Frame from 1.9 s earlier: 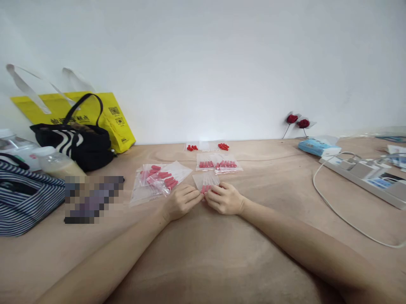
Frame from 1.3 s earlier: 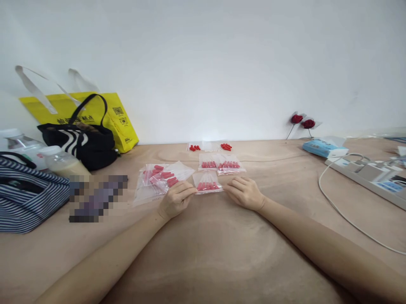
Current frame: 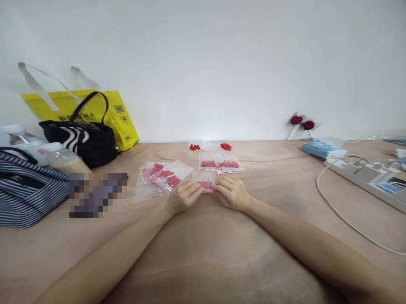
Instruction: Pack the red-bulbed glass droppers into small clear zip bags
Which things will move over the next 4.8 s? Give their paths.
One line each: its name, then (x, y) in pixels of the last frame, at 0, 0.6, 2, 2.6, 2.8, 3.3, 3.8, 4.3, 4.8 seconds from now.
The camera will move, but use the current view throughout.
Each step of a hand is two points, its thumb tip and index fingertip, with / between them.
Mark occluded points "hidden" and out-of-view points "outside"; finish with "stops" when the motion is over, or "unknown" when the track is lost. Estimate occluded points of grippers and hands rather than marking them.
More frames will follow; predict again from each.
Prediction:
clear zip bag of red-bulbed droppers: (204, 181) (211, 184) (239, 165) stops
clear zip bag of red-bulbed droppers: (175, 174) (175, 174) (199, 191) (203, 188) (203, 188) (203, 186) stops
left hand: (203, 191)/(206, 192) (194, 195)/(191, 196) (195, 205)/(198, 191) (198, 205)/(203, 197) (196, 206)/(203, 196) (197, 202)/(201, 194) (191, 201)/(195, 201) (193, 197)/(197, 196) (206, 197)/(210, 196)
right hand: (215, 191)/(213, 193) (228, 186)/(225, 189) (219, 204)/(219, 194) (221, 199)/(217, 198) (219, 198)/(214, 199) (220, 196)/(216, 190) (220, 194)/(217, 196) (218, 194)/(218, 196) (214, 195)/(214, 196)

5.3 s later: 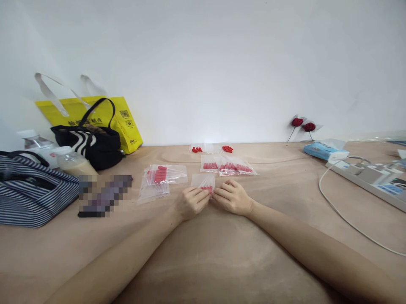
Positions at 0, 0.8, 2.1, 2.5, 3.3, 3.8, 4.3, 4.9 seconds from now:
clear zip bag of red-bulbed droppers: (204, 185) (205, 184) (208, 187) (210, 163) (209, 167) stops
clear zip bag of red-bulbed droppers: (168, 174) (168, 174) (168, 174) (168, 173) (177, 184) (190, 191) (196, 194) (195, 190)
left hand: (209, 200)/(211, 200) (207, 195)/(210, 195) (187, 189)/(188, 185) (168, 180)/(165, 175) (169, 184)/(168, 180) (185, 216)/(196, 195) (187, 203)/(196, 193) (194, 218)/(198, 188)
right hand: (215, 197)/(214, 200) (216, 193)/(214, 194) (223, 190)/(224, 193) (218, 165)/(217, 167) (218, 196)/(221, 197) (208, 209)/(209, 197) (210, 199)/(209, 203) (209, 200)/(209, 197)

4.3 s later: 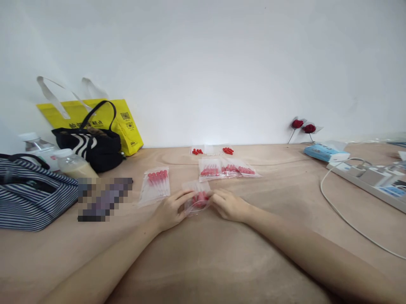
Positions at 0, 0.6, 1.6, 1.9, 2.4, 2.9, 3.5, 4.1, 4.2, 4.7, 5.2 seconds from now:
clear zip bag of red-bulbed droppers: (197, 197) (196, 192) (194, 188) (195, 187) (195, 188) (197, 190) (200, 187) (198, 188) stops
left hand: (188, 205)/(197, 195) (195, 221)/(199, 191) (197, 220)/(199, 189) (197, 220)/(200, 192) (197, 221)/(200, 193) (199, 208)/(204, 207) (190, 201)/(192, 202) (190, 202)/(191, 203) (190, 201)/(192, 203) (189, 201)/(191, 203) (181, 202)/(184, 202)
right hand: (211, 202)/(210, 206) (210, 202)/(210, 200) (206, 191)/(208, 199) (208, 192)/(210, 197) (206, 193)/(211, 201) (219, 190)/(214, 188) (217, 192)/(217, 196) (201, 200)/(203, 198) (197, 201)/(199, 199) (200, 196)/(205, 200) (223, 192)/(226, 195)

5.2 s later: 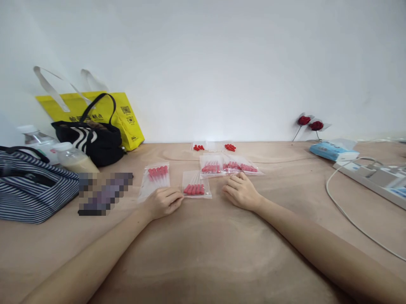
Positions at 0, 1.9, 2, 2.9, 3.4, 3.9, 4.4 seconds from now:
clear zip bag of red-bulbed droppers: (196, 186) (189, 168) stops
clear zip bag of red-bulbed droppers: hidden hidden (155, 179) (212, 201) (210, 200) (208, 199) (207, 197)
right hand: (223, 189)/(226, 193) (223, 195)/(224, 197) (222, 194)/(222, 196) (231, 214)/(221, 210) (229, 214)/(226, 215) (222, 210)/(222, 212) (225, 207)/(224, 209)

